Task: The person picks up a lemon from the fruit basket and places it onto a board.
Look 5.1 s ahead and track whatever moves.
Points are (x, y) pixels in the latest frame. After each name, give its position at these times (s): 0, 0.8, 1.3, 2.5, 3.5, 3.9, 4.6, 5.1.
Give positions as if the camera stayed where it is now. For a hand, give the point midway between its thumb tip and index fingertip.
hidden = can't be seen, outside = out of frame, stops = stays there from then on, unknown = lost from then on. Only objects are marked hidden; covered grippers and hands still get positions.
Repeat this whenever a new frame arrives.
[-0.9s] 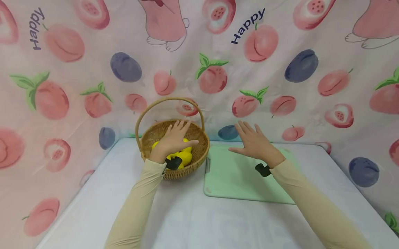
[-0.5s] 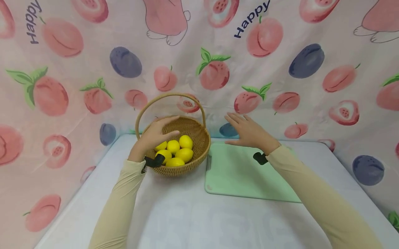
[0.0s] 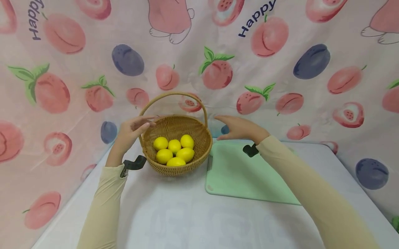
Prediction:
left hand: (154, 121) (146, 121) (147, 127) (145, 134) stops
right hand: (216, 129) (187, 132) (174, 139) (163, 152) (168, 155) (168, 157) (167, 160) (166, 160)

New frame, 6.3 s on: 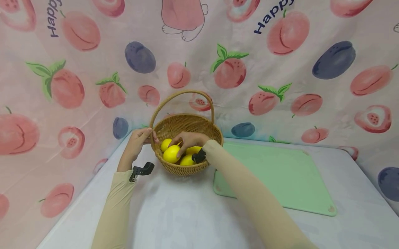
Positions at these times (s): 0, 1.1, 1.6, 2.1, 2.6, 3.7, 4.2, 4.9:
yellow lemon: (172, 154) (180, 143) (193, 134) (215, 130) (228, 135) (242, 147) (242, 150) (243, 150)
right hand: (173, 152) (182, 141) (196, 132) (218, 129) (232, 133) (245, 146) (246, 148) (246, 149)

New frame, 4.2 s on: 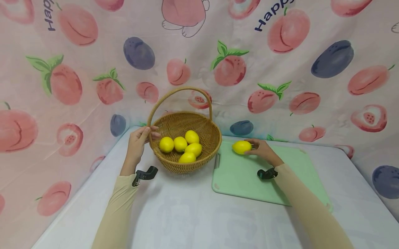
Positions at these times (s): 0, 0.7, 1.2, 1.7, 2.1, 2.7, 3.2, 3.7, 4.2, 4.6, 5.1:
right hand: (244, 146) (245, 147) (245, 146) (249, 134) (240, 120) (214, 123) (194, 127) (180, 137) (179, 145) (182, 149) (185, 155)

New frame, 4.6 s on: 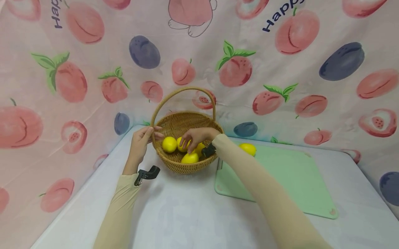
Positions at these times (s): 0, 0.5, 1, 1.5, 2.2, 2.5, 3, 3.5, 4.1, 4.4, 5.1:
yellow lemon: (190, 158) (190, 158) (190, 158) (189, 158) (185, 156) (185, 156) (184, 155) (183, 150) (190, 136) (200, 132) (239, 134)
right hand: (185, 149) (188, 156) (189, 155) (190, 156) (185, 154) (183, 156) (183, 156) (183, 147) (190, 135) (202, 130) (240, 133)

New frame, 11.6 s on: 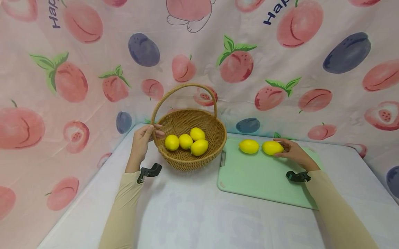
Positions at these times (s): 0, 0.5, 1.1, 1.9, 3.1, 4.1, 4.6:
right hand: (274, 147) (273, 149) (274, 149) (279, 133) (229, 119) (196, 131) (195, 136)

